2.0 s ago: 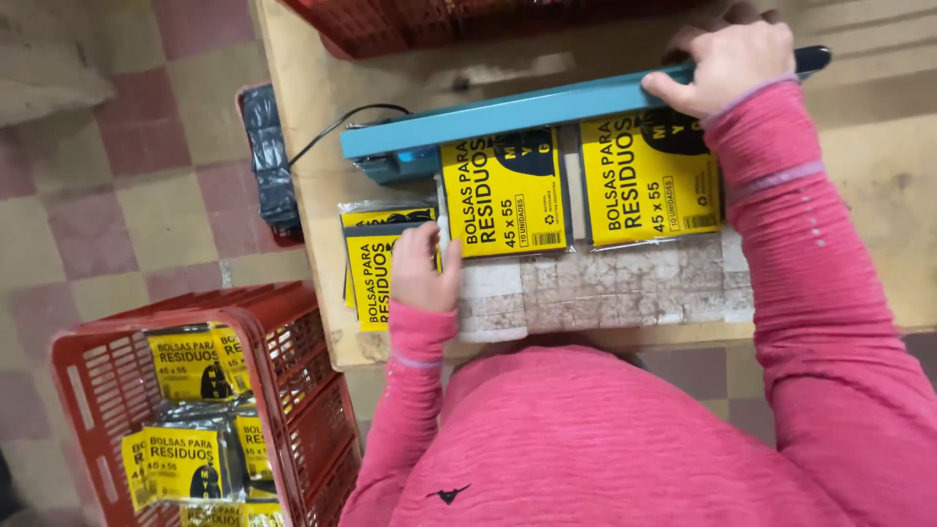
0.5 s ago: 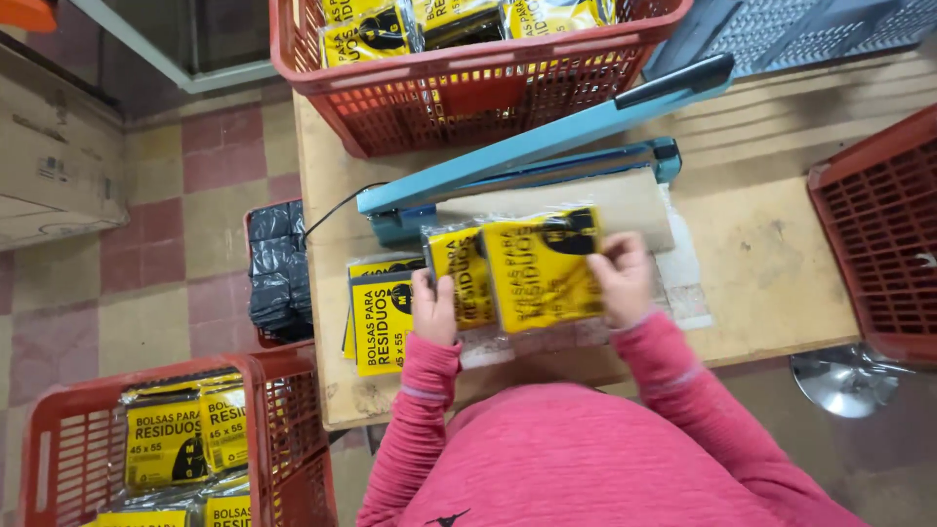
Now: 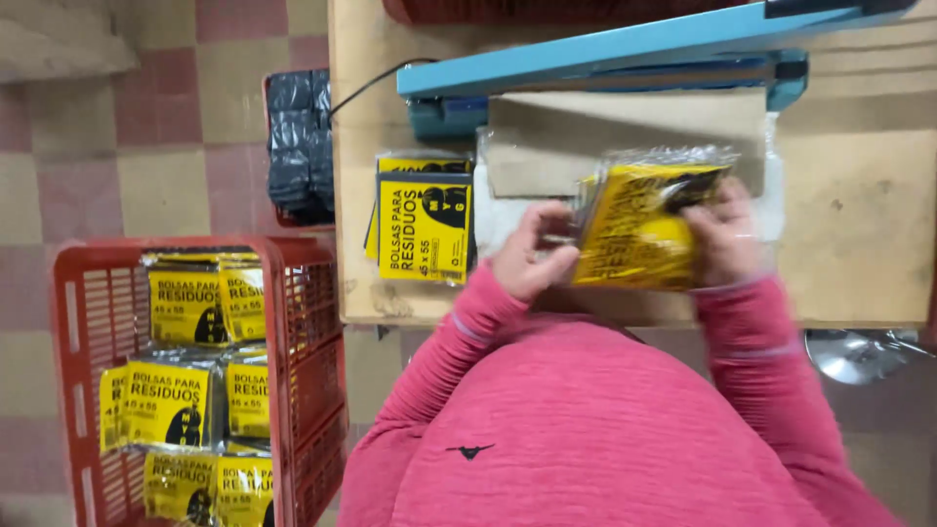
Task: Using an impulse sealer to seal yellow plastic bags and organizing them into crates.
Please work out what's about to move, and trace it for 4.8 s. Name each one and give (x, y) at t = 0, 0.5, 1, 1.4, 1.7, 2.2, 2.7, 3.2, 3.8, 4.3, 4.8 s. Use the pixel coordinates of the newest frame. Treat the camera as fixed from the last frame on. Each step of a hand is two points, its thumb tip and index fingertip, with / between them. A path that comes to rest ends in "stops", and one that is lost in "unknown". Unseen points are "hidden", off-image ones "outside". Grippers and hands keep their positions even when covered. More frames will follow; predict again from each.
blue impulse sealer: (644, 44) (644, 44) (644, 44) (644, 44) (644, 44) (644, 44) (644, 44) (644, 44) (644, 44) (643, 49) (601, 75)
yellow trash bag packet: (647, 224) (839, 236) (826, 231) stops
yellow trash bag packet: (425, 228) (431, 219) (444, 195) (504, 252) (514, 181) (538, 185) (516, 164) (532, 155) (532, 147) (529, 144) (524, 144)
yellow trash bag packet: hidden (430, 158) (462, 174) (573, 213) (666, 168) (662, 192) (647, 159) (661, 151) stops
left hand: (566, 247)/(560, 212) (405, 182)/(379, 179) (418, 210)/(405, 197) (429, 226)/(431, 207) (475, 212)/(468, 208) (503, 122)/(489, 119) (465, 110)/(450, 99) (581, 187)/(560, 128) (574, 171)/(554, 115) (604, 187)/(606, 130) (599, 187)/(602, 136)
right hand: (686, 214)/(694, 176) (858, 231)/(867, 227) (548, 191)/(546, 139) (642, 187)/(640, 184) (765, 177)/(765, 172) (727, 130)/(746, 96) (709, 80)/(724, 63) (627, 176)/(648, 121) (626, 173)/(642, 120) (692, 25)/(733, 10) (669, 66)/(689, 51)

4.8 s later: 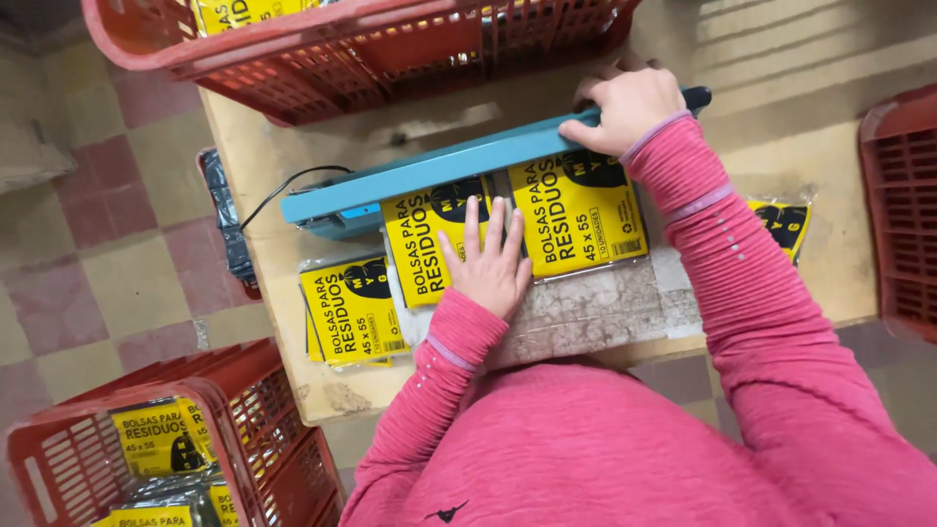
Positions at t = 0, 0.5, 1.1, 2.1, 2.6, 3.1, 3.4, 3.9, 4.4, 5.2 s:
blue impulse sealer: (498, 152) (493, 153) (495, 164) (483, 139) stops
yellow trash bag packet: (439, 240) (439, 240) (452, 233) (438, 258) (533, 244) hidden hidden hidden hidden hidden
yellow trash bag packet: (578, 211) (578, 211) (578, 211) (495, 260) (578, 280) (774, 230) (719, 277) (757, 279) stops
yellow trash bag packet: (353, 310) (353, 310) (353, 310) (353, 310) (353, 310) (342, 294) (353, 295) (347, 404) (453, 367) (443, 238)
yellow trash bag packet: hidden hidden hidden hidden hidden hidden hidden (365, 346) (537, 339) (577, 207)
left hand: (527, 262)/(515, 213) (515, 306)/(508, 260) (439, 238)/(383, 216) (459, 278)/(453, 255) (540, 270)/(518, 250) (308, 269)/(276, 281) (324, 272)/(301, 272) (313, 432)/(286, 430) (388, 343)/(399, 333) (373, 205)/(364, 201)
right hand: (564, 129)/(584, 104) (560, 128)/(579, 103) (623, 87)/(616, 79) (564, 254)/(576, 246) (583, 284)/(602, 253) (814, 237)/(817, 236) (732, 251)/(754, 226) (415, 331)/(394, 306) (585, 335)/(585, 333) (627, 123)/(626, 125)

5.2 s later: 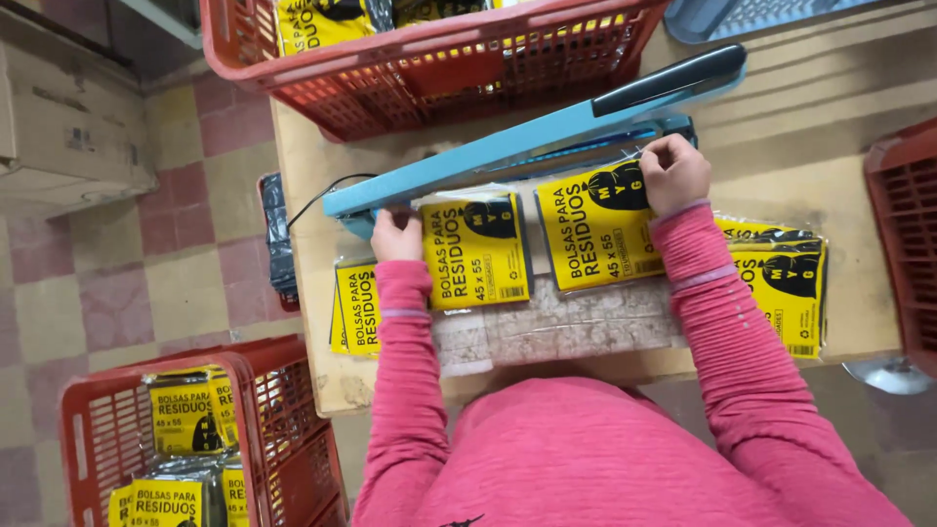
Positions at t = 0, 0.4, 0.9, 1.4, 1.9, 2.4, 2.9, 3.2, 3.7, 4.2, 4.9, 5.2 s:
blue impulse sealer: (533, 138) (533, 138) (533, 138) (533, 138) (514, 166) stops
yellow trash bag packet: (602, 225) (591, 220) (583, 218) (581, 216) (581, 216) (581, 211) (585, 209) (577, 220) (573, 220) (609, 222) (611, 257) (583, 307)
left hand: (415, 213)/(407, 209) (478, 233)/(450, 211) (505, 245)/(481, 201) (530, 257)/(510, 212) (557, 284)/(556, 242) (621, 234)/(599, 177) (621, 222)/(602, 162) (580, 240)/(561, 208) (520, 257)/(503, 232) (530, 265)/(526, 250) (513, 305)/(507, 284) (480, 299)/(485, 285)
right hand: (650, 150)/(649, 152) (644, 145)/(641, 148) (636, 145)/(636, 146) (629, 155)/(636, 161) (576, 141)/(601, 126) (577, 128)/(600, 110) (578, 123)/(598, 107) (628, 174)/(632, 174) (608, 183)/(629, 168) (672, 201)/(702, 183) (715, 229)/(727, 217) (691, 305)/(697, 303)

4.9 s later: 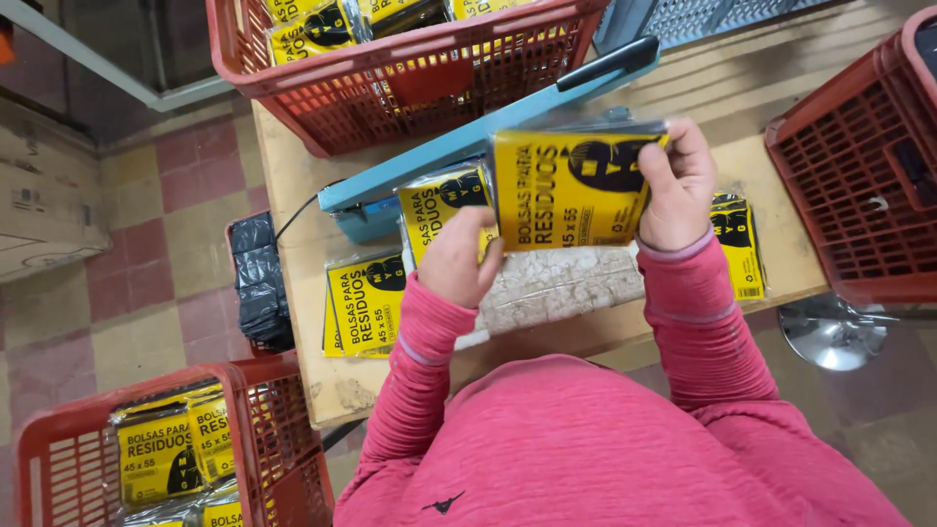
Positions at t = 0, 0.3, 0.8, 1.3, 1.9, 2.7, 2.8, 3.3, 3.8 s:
blue impulse sealer: (486, 130) (486, 130) (486, 130) (486, 130) (486, 130) (502, 135) (496, 153) (480, 180) (479, 177)
yellow trash bag packet: (447, 215) (447, 215) (447, 215) (447, 215) (444, 246) stops
yellow trash bag packet: (572, 187) (557, 213) (544, 245) (544, 228) (542, 228) (545, 218) stops
left hand: (499, 237)/(492, 220) (474, 219)/(477, 205) (455, 253)/(460, 247) (479, 233)/(473, 222) (499, 249)/(472, 204) (512, 243)/(495, 200) (532, 254)/(520, 212) (539, 255)/(536, 220) (542, 281)/(542, 245)
right hand: (645, 149)/(651, 137) (637, 194)/(640, 188) (625, 222)/(614, 218) (583, 173)/(580, 174) (570, 156)/(573, 160) (529, 112)/(545, 94) (525, 128)/(550, 109) (530, 162)/(547, 143) (527, 160)/(543, 144)

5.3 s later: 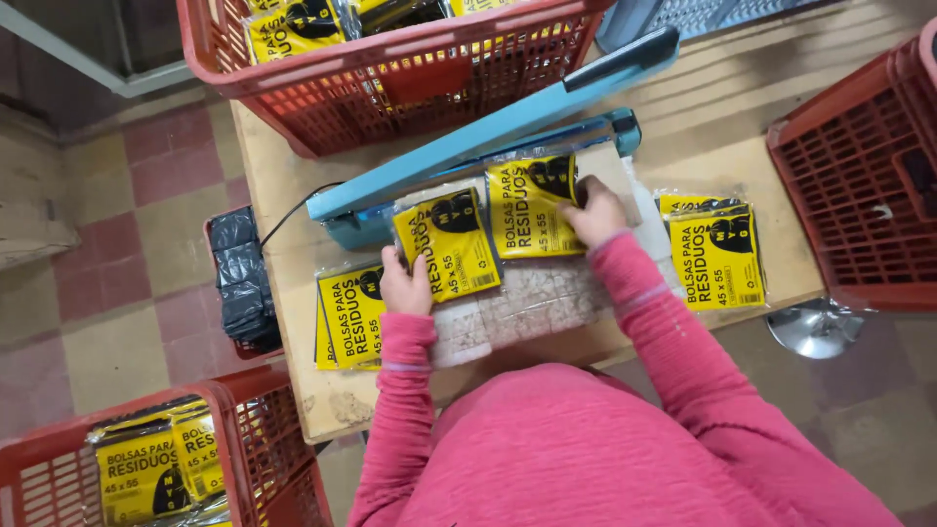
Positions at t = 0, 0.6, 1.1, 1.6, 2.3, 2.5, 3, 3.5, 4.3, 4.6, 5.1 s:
yellow trash bag packet: (536, 205) (570, 242) (658, 235) (707, 234) (695, 235) stops
yellow trash bag packet: (356, 315) (356, 315) (356, 315) (356, 315) (386, 298) (363, 302) (404, 310) (475, 249) (446, 233) stops
yellow trash bag packet: hidden hidden hidden hidden hidden hidden (422, 283) (563, 234) (555, 217) stops
left hand: (422, 257)/(405, 253) (424, 273)/(409, 266) (399, 295)/(390, 279) (341, 295)/(301, 295) (347, 250)/(342, 255) (335, 263)/(335, 263) (355, 323)/(351, 316) (410, 218)/(411, 213) (411, 244)/(375, 229) (405, 261)/(372, 245) (396, 242)/(384, 220)
right hand: (559, 207)/(578, 190) (594, 241)/(600, 203) (685, 234)/(694, 196) (726, 230)/(739, 222) (471, 280)/(467, 263) (449, 285)/(446, 269) (478, 254)/(469, 255) (590, 171)/(586, 175) (590, 151)/(591, 151) (591, 158)/(594, 160) (582, 147)/(583, 150)

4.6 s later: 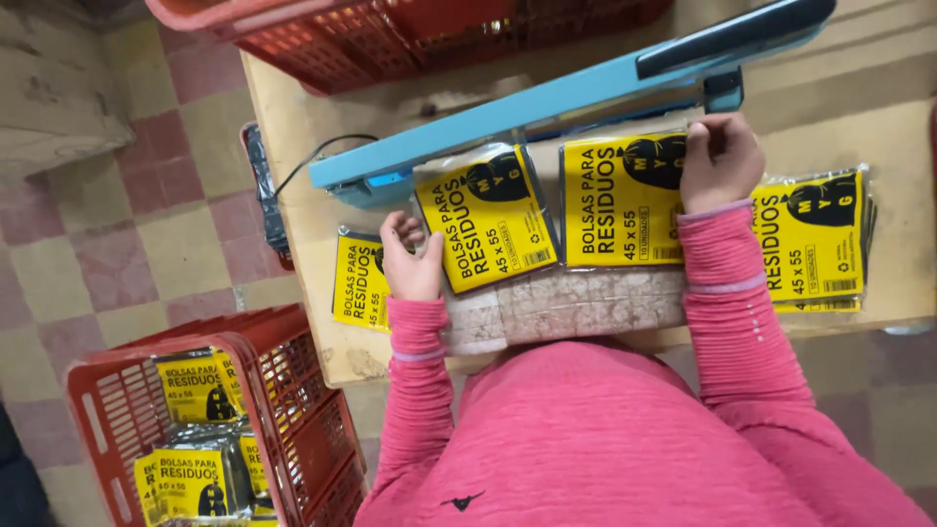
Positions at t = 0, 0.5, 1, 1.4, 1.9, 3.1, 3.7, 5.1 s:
blue impulse sealer: (564, 97) (564, 97) (564, 97) (564, 97) (564, 97) (526, 122) (532, 120) (551, 84)
yellow trash bag packet: (486, 217) (491, 220) (481, 222) (478, 216) (469, 210) (469, 210) (469, 210) (508, 193)
yellow trash bag packet: (627, 199) (619, 196) (615, 196) (611, 194) (604, 186) (604, 186) (604, 186) (663, 161)
left hand: (439, 235)/(403, 213) (428, 218)/(414, 193) (552, 227)/(537, 173) (544, 224)/(530, 170) (562, 232)/(536, 175) (597, 285)/(589, 225) (479, 246)/(456, 222) (474, 205)/(459, 198)
right hand: (697, 123)/(701, 125) (687, 107)/(687, 111) (594, 224)/(607, 171) (586, 227)/(598, 168) (621, 200)/(632, 167) (604, 88)/(624, 77) (607, 85)/(629, 78) (719, 153)/(743, 131)

